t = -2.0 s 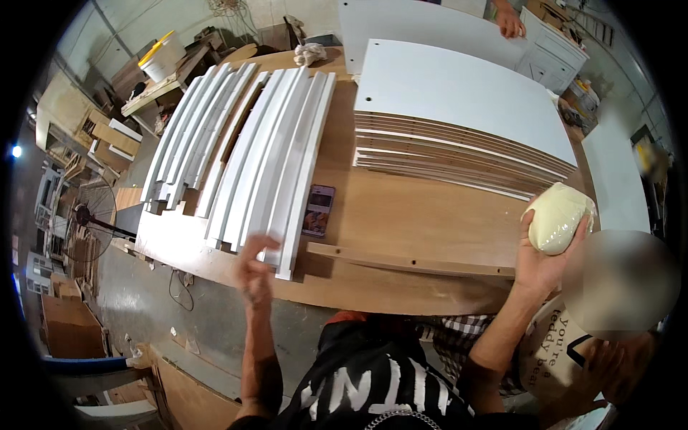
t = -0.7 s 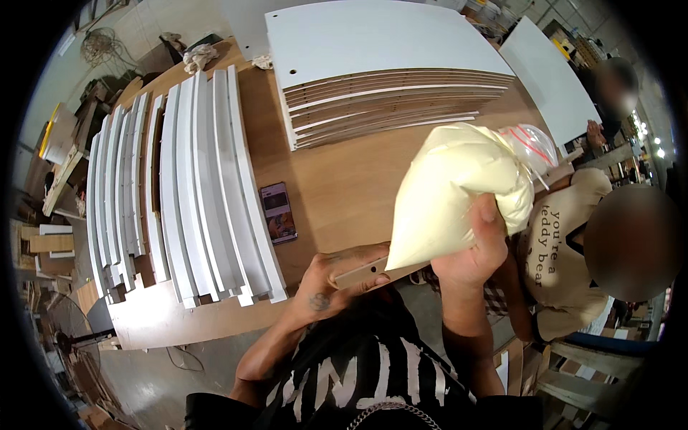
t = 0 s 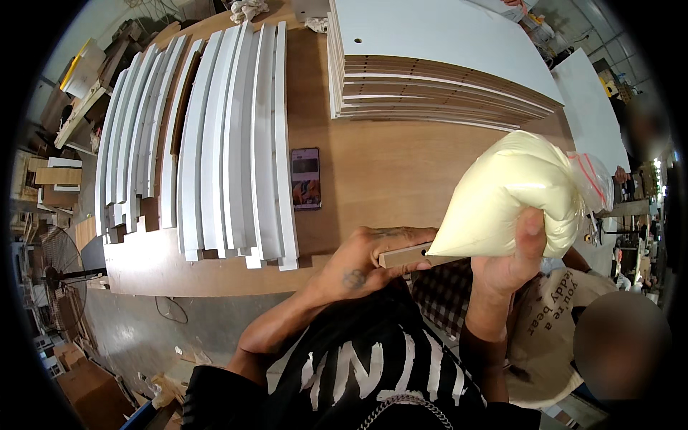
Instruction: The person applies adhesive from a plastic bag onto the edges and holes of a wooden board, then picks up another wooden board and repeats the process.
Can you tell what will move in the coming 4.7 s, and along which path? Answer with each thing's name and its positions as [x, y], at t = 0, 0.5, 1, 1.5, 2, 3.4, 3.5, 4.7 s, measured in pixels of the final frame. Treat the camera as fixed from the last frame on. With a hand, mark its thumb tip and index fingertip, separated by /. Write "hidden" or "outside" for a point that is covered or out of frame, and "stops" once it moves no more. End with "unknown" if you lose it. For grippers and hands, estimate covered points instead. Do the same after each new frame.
yellow glue bag: [510, 195] [509, 196] [509, 198] [508, 200] [507, 205] [542, 162] [540, 163] [545, 177]
white wooden board with drilled edge holes: [559, 224] [560, 224] [561, 226] [560, 227] [558, 229] [511, 224] stops
left hand: [423, 269]/[440, 233] [415, 265]/[440, 229] [413, 265]/[438, 232] [409, 265]/[439, 231] [424, 272]/[435, 236] [351, 228]/[393, 213] [352, 228]/[394, 213] [361, 236]/[395, 218]

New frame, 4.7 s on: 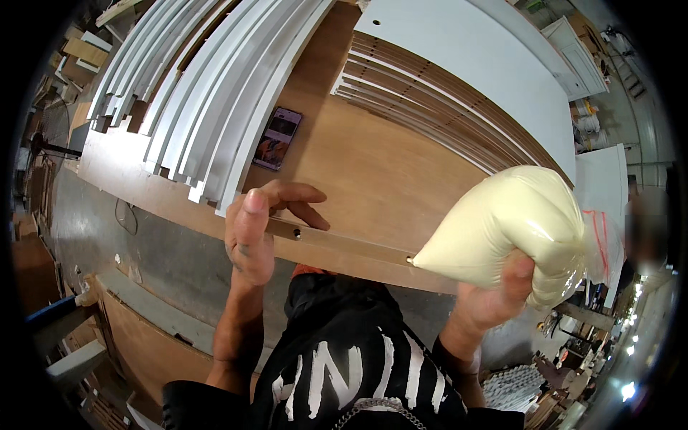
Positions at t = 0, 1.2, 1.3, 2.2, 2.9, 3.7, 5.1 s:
yellow glue bag: [510, 229] [561, 260] [562, 260] [578, 269] [585, 264] [586, 273] [601, 272]
white wooden board with drilled edge holes: [449, 271] [475, 278] [474, 278] [466, 273] [448, 268] [446, 264] [529, 287]
left hand: [251, 190]/[314, 198] [227, 201]/[294, 193] [227, 201]/[296, 194] [236, 199]/[300, 189] [211, 188]/[269, 170] [209, 192]/[267, 171] [545, 301]/[556, 280]
right hand: [545, 258]/[552, 206] [587, 283]/[595, 244] [588, 283]/[596, 244] [598, 284]/[600, 253] [599, 285]/[604, 255] [594, 292]/[603, 262] [612, 283]/[613, 260]

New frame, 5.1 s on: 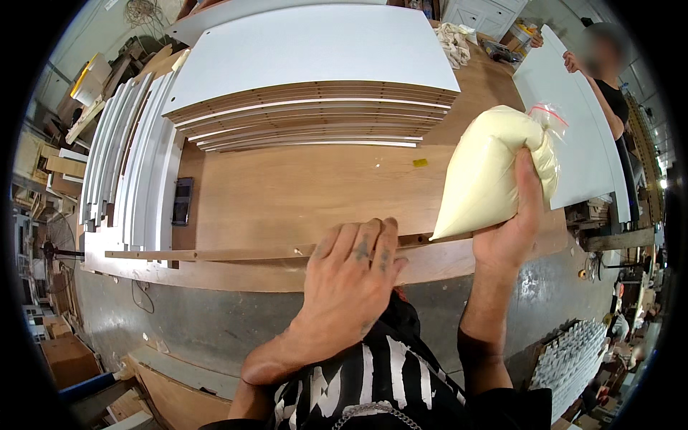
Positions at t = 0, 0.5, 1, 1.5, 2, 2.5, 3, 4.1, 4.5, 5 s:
yellow glue bag: [496, 169] [489, 182] [488, 188] [489, 185] [488, 183] [557, 184] [559, 184] [562, 188] [559, 190] [598, 216]
white wooden board with drilled edge holes: [310, 250] [309, 260] [306, 263] [308, 260] [306, 256] [332, 254] [328, 253] [329, 256] [327, 257] [368, 249]
left hand: [397, 265]/[391, 226] [389, 264]/[392, 240] [390, 267]/[393, 242] [390, 265]/[393, 240] [390, 260]/[391, 236] [387, 258]/[385, 237] [382, 255]/[379, 234] [383, 258]/[380, 237] [382, 259]/[380, 237] [379, 249]/[368, 232]
right hand: [535, 174]/[517, 132] [525, 194]/[514, 145] [518, 205]/[521, 155] [510, 205]/[522, 157] [511, 203]/[522, 155] [585, 194]/[575, 158] [578, 196]/[574, 163] [573, 199]/[578, 168] [568, 204]/[576, 173] [612, 230]/[597, 188]

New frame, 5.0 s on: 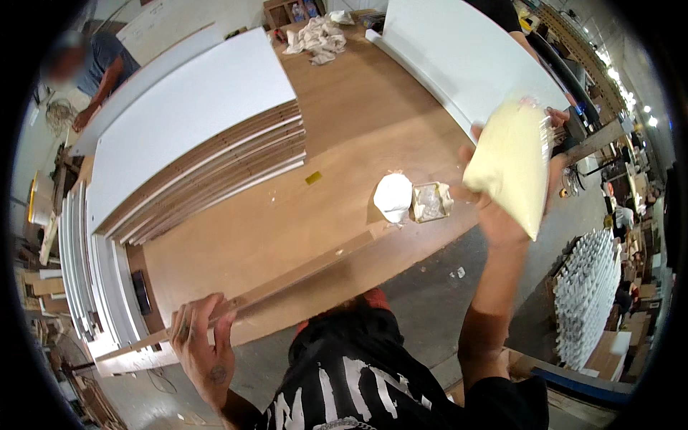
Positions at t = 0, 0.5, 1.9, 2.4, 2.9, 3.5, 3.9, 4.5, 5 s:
yellow glue bag: [513, 163] [441, 195] [430, 194] [430, 194] [430, 194] [430, 194] [430, 194] hidden hidden
white glue bag: [393, 197] [393, 197] [383, 189] [484, 206] [290, 283] [77, 329] [81, 335] [86, 332] [84, 324]
white wooden board with drilled edge holes: [220, 316] [230, 308] [249, 297] [188, 342] [133, 351] [123, 370] [97, 366] [91, 362] [104, 360]
left hand: [231, 312]/[215, 301] [222, 312]/[208, 301] [228, 312]/[212, 299] [200, 327]/[189, 311] [116, 359]/[112, 351] [116, 376]/[110, 357] [102, 367]/[94, 353] [100, 364]/[93, 361] [102, 367]/[103, 348]
right hand: [545, 173]/[502, 124] [450, 184]/[435, 186] [375, 189]/[393, 187] [410, 198]/[405, 182] outside [86, 336]/[89, 290] [93, 342]/[100, 299] [99, 343]/[107, 300] [84, 338]/[89, 294]

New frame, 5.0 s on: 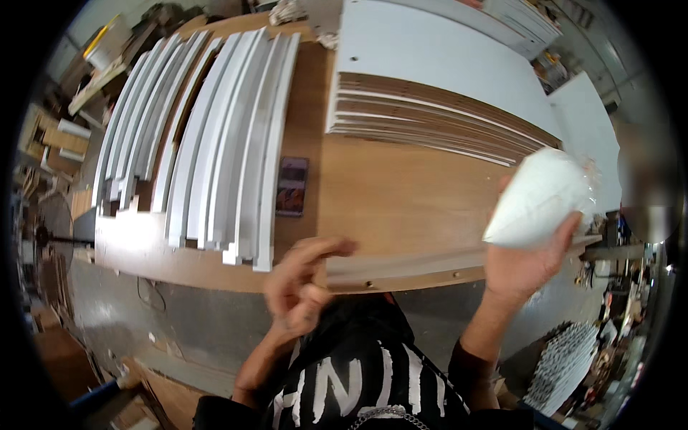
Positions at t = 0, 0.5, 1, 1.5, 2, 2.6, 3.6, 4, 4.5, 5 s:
white glue bag: [540, 197] [467, 245] [442, 254] [450, 251] [468, 247] [501, 246] [542, 246] [555, 244] [570, 244] [582, 241]
white wooden board with drilled edge holes: [478, 266] [370, 277] [353, 281] [355, 278] [368, 274] [401, 266] [460, 259] [472, 256] [478, 255] [474, 260]
left hand: [339, 289]/[341, 246] [376, 301]/[377, 264] [377, 305]/[376, 268] [378, 303]/[377, 265] [381, 301]/[379, 264] [378, 299]/[375, 263] [366, 301]/[354, 259] [356, 298]/[341, 257] [346, 296]/[329, 256] [325, 292]/[311, 249]
right hand: [578, 217]/[558, 174] [504, 278]/[516, 200] [453, 290]/[500, 204] [478, 280]/[520, 199] [468, 279]/[515, 211] [495, 270]/[537, 214] [530, 266]/[560, 224] [557, 258]/[577, 226] [571, 254]/[584, 229] [589, 251]/[595, 226]

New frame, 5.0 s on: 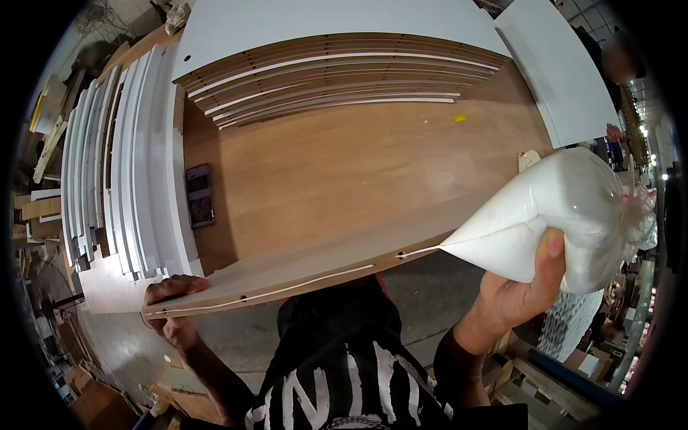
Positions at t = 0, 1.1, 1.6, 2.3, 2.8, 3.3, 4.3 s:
white glue bag: [548, 217] [579, 203] [591, 200] [600, 196] [603, 196] [606, 195] [611, 192]
white wooden board with drilled edge holes: [382, 247] [370, 249] [365, 252] [376, 242] [377, 240] [374, 237] [368, 241]
left hand: [177, 325]/[172, 280] [159, 322]/[156, 287] [156, 317]/[147, 291] [145, 312]/[140, 292] [156, 298]/[144, 291] [147, 305]/[141, 290] [139, 302]/[137, 291]
right hand: [561, 242]/[575, 183] [589, 210]/[594, 184] [599, 203]/[605, 184] [609, 194]/[615, 188] [608, 194]/[618, 194] [612, 192]/[618, 193] [617, 188]/[620, 193]

